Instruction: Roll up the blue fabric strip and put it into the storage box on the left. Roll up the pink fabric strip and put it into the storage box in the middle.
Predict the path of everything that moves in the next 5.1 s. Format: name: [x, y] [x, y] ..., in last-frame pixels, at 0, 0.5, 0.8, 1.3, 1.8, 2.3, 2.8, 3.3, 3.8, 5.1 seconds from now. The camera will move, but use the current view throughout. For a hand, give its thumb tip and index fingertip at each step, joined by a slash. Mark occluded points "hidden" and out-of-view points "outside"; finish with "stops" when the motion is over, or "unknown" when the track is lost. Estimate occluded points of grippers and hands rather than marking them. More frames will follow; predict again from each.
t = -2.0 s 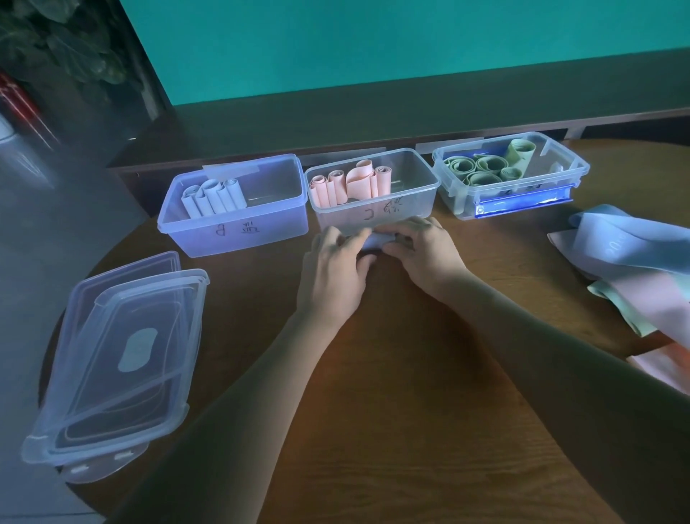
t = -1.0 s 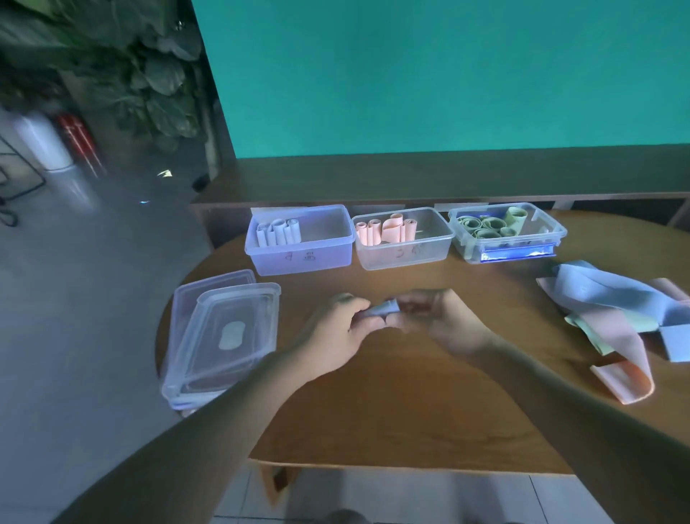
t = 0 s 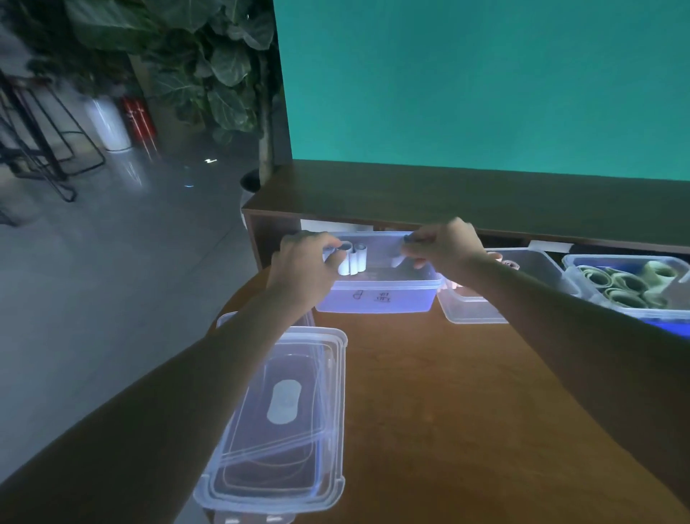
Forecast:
blue fabric strip: [400, 257] [378, 261] stops
left hand: [343, 248]/[338, 250] [349, 253]/[335, 246] [347, 255]/[334, 251] [348, 260]/[332, 253] [346, 259]/[333, 251] [345, 250]/[330, 248] [427, 271]/[413, 260] outside outside outside
right hand: [407, 245]/[407, 247] [385, 253]/[388, 256] [378, 251]/[383, 260] [372, 247]/[383, 259] [373, 252]/[384, 253] [382, 249]/[390, 250] [482, 289]/[483, 292] outside outside outside

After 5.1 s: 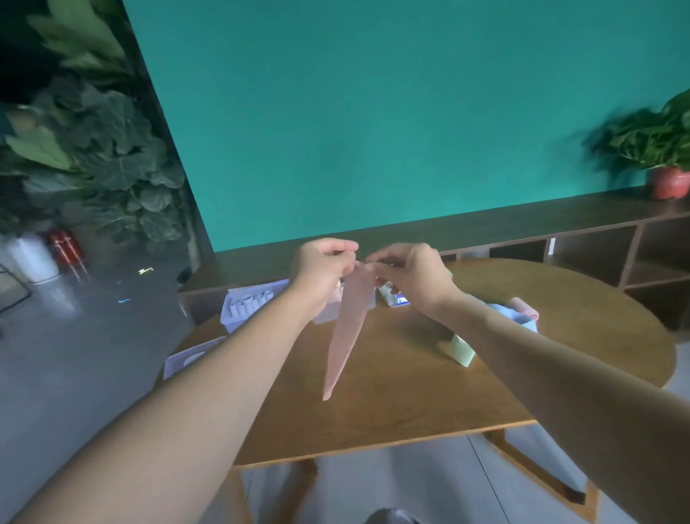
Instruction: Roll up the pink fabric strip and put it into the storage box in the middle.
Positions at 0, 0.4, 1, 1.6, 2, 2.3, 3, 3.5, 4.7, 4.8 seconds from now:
pink fabric strip: [349, 322] [330, 321] [326, 288] [342, 386] [352, 398] [357, 409] [351, 383] [341, 369] stops
left hand: [350, 259]/[356, 248] [308, 262]/[309, 254] [311, 258]/[311, 251] [330, 404]/[333, 398] [323, 374]/[323, 365] [317, 341]/[316, 343] [323, 329]/[322, 322] [335, 406]/[335, 400] [339, 426]/[336, 425] [337, 424]/[335, 424]
right hand: [367, 267]/[369, 265] [326, 258]/[326, 255] [323, 251]/[325, 247] [352, 395]/[353, 389] [353, 374]/[355, 373] [345, 336]/[348, 333] [337, 322]/[346, 314] [351, 404]/[353, 397] [356, 426]/[361, 421] [357, 424]/[361, 421]

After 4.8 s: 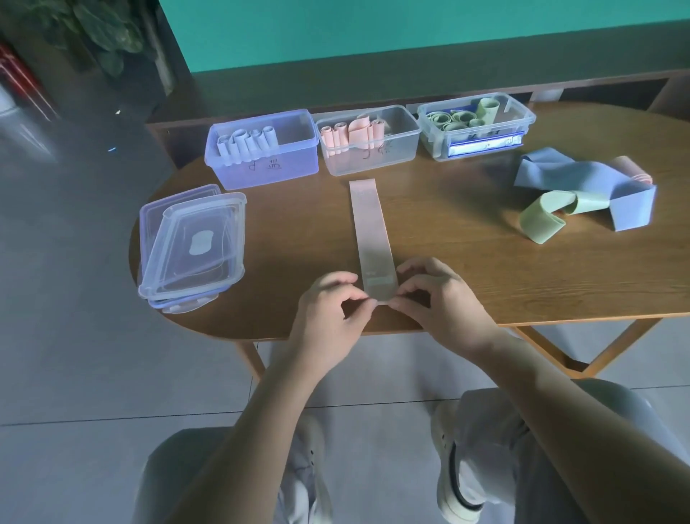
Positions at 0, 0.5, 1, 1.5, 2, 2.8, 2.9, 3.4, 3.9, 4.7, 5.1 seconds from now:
pink fabric strip: [373, 239] [372, 238] [372, 237] [371, 235] [372, 234] [373, 236] [374, 236] [372, 233] [374, 232] [373, 225] [372, 220]
left hand: [369, 301]/[365, 301] [368, 297]/[360, 293] [376, 302]/[374, 300] [371, 287]/[358, 287] [377, 299]/[374, 295] [369, 299]/[372, 292] [368, 303]/[371, 291] [369, 301]/[364, 271] [370, 296]/[367, 275] [370, 291]/[366, 264] [368, 280]/[367, 253]
right hand: [393, 303]/[398, 300] [390, 295]/[400, 294] [385, 307]/[387, 303] [383, 291]/[401, 291] [387, 291]/[389, 292] [410, 312]/[386, 290] [396, 310]/[387, 289] [381, 313]/[383, 270] [380, 319]/[382, 272] [376, 296]/[376, 261] [378, 290]/[373, 256]

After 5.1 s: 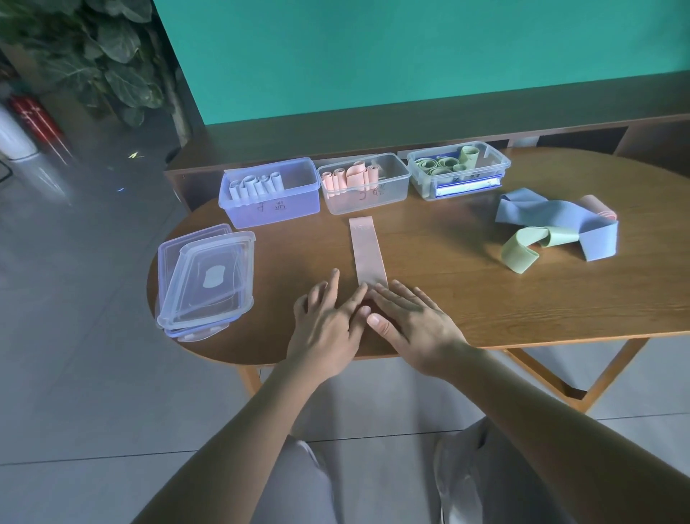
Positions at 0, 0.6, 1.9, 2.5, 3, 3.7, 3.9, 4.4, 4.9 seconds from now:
pink fabric strip: [368, 255] [367, 252] [369, 243] [369, 239] [372, 237] [372, 231] [373, 230] [373, 226] [373, 223]
left hand: [365, 308]/[364, 284] [368, 302]/[365, 277] [365, 286]/[366, 262] [362, 273]/[366, 258] [368, 273]/[366, 255] [370, 264]/[364, 243] [370, 258]/[366, 237] [368, 249]/[366, 230] [370, 245]/[367, 228]
right hand: [374, 316]/[369, 286] [375, 310]/[376, 279] [374, 297]/[372, 265] [370, 295]/[371, 258] [386, 282]/[374, 249] [379, 270]/[373, 241] [377, 272]/[372, 242] [381, 257]/[374, 230] [382, 250]/[375, 222]

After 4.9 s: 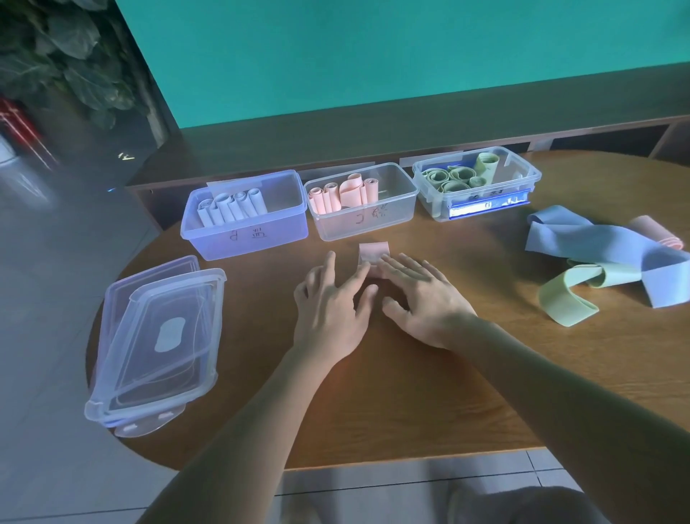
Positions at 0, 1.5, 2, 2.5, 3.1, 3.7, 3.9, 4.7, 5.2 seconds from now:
pink fabric strip: [374, 258] [375, 247] [376, 242] [375, 239] [376, 237] [382, 223] [387, 183] [386, 181] [388, 189]
left hand: [370, 287]/[366, 262] [374, 257]/[368, 234] [366, 254]/[363, 229] [373, 243]/[364, 225] [368, 244]/[362, 237] [375, 226]/[375, 229] [363, 214]/[366, 213] [339, 204]/[340, 205] [339, 204]/[339, 205]
right hand: [386, 297]/[377, 256] [391, 274]/[374, 243] [390, 261]/[378, 232] [389, 238]/[381, 228] [385, 237]/[380, 226] [394, 216]/[393, 214] [396, 175]/[397, 172] [391, 172]/[390, 169] [387, 178]/[388, 176]

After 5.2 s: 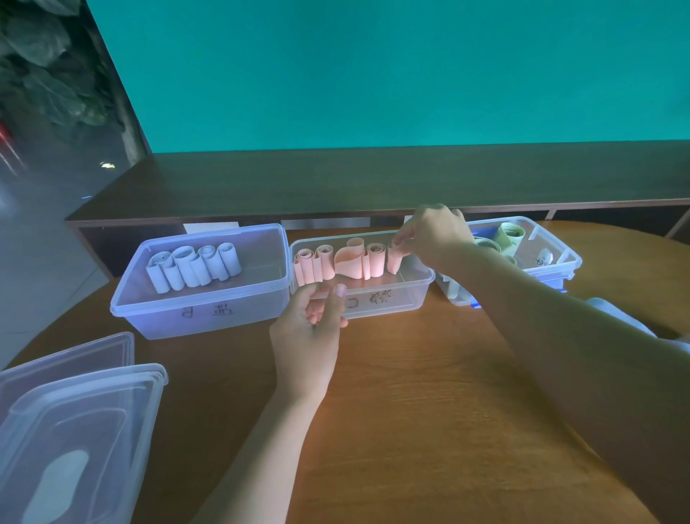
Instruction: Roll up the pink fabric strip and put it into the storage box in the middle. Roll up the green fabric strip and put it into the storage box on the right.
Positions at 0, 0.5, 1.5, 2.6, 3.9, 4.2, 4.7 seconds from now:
green fabric strip: [689, 448] [689, 448] [689, 448] outside hidden hidden outside
left hand: [337, 286]/[335, 283] [341, 285]/[336, 281] [401, 354]/[386, 323] outside unknown
right hand: [394, 244]/[395, 241] [387, 240]/[396, 235] [484, 335]/[483, 332] outside unknown

